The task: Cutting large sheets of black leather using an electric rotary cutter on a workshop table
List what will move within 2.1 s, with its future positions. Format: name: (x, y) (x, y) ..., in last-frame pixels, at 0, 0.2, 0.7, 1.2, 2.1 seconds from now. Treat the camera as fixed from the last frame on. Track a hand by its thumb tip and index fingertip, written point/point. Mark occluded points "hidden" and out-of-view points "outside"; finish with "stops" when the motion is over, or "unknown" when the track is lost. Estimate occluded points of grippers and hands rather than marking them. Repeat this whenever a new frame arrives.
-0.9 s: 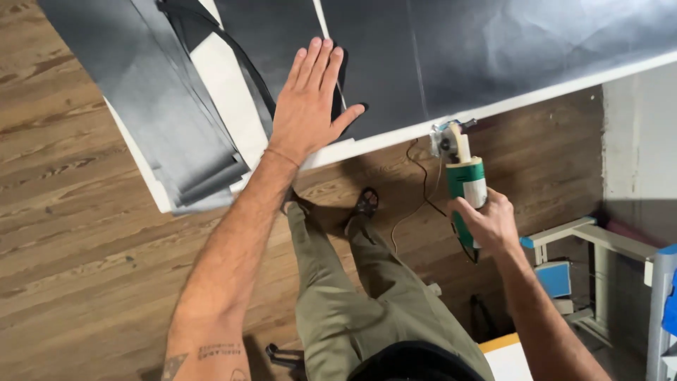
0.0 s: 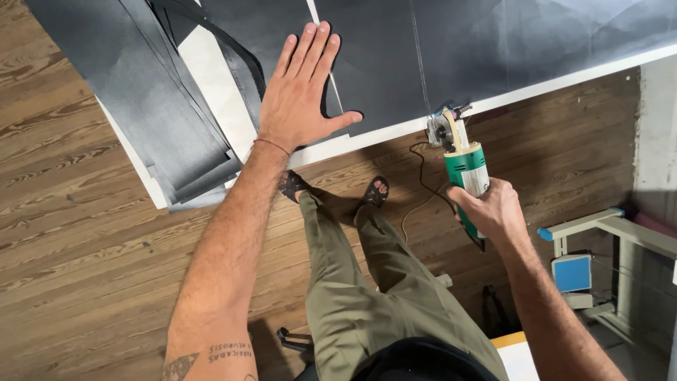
left hand: (366, 114)/(336, 35) (367, 120)/(334, 34) (364, 126)/(333, 34) stops

